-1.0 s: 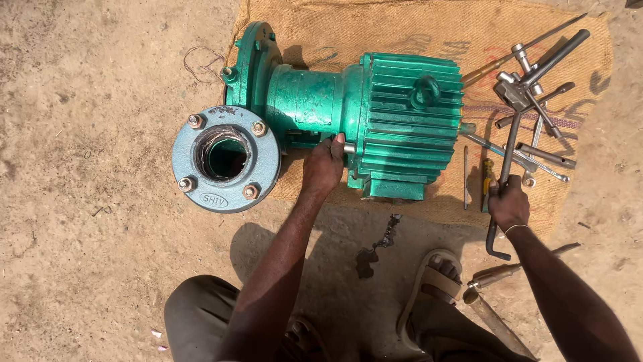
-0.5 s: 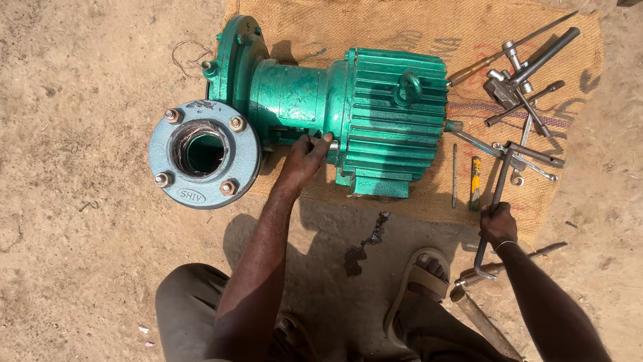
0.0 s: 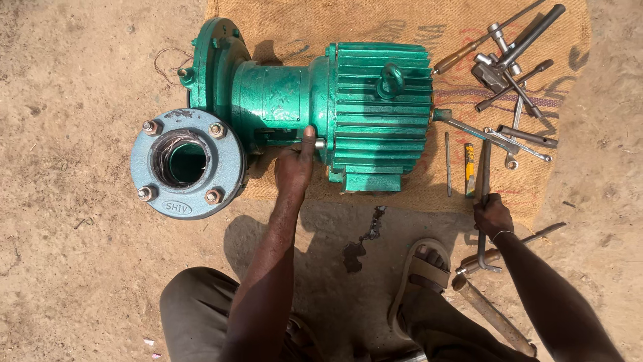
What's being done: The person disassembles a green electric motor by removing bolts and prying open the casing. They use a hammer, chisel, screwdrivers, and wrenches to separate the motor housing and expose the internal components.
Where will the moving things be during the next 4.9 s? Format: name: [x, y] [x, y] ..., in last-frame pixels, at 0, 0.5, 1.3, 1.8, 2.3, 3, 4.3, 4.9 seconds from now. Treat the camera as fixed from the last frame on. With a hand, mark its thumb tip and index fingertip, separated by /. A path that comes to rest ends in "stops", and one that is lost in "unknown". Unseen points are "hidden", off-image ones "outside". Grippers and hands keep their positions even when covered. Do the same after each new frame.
L-shaped steel wrench handle: [484, 203] [489, 181] [479, 176] stops
left hand: [310, 130]/[312, 159] [299, 137]/[300, 147] [320, 143]/[318, 143] [321, 126]/[319, 128] [315, 135]/[309, 137] [319, 142]/[311, 139] [316, 141]/[316, 141] [313, 140]/[314, 144]
right hand: [471, 196]/[480, 199] [483, 186]/[500, 181] [370, 125]/[391, 95] [375, 123]/[394, 93] [369, 124]/[389, 98] [374, 125]/[395, 99] stops

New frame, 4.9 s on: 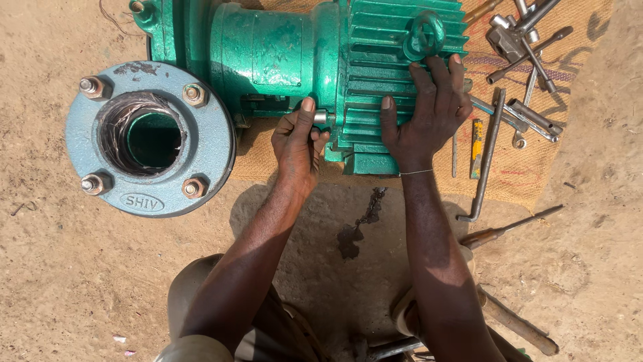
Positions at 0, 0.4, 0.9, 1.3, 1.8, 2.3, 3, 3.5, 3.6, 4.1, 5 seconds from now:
small silver socket: [318, 118] [319, 113] [318, 110] [316, 114] [315, 114] [312, 116] [314, 118] [310, 115] [314, 116] [307, 117] [302, 120]
left hand: [310, 110]/[310, 114] [321, 108]/[311, 110] [327, 112]/[315, 110] [322, 114]/[313, 109] [313, 117]/[310, 113] [312, 113]/[309, 122] [310, 109]/[307, 119] [311, 114]/[308, 112] [310, 112]/[307, 115] [304, 117]/[303, 112] [302, 120]/[301, 115]

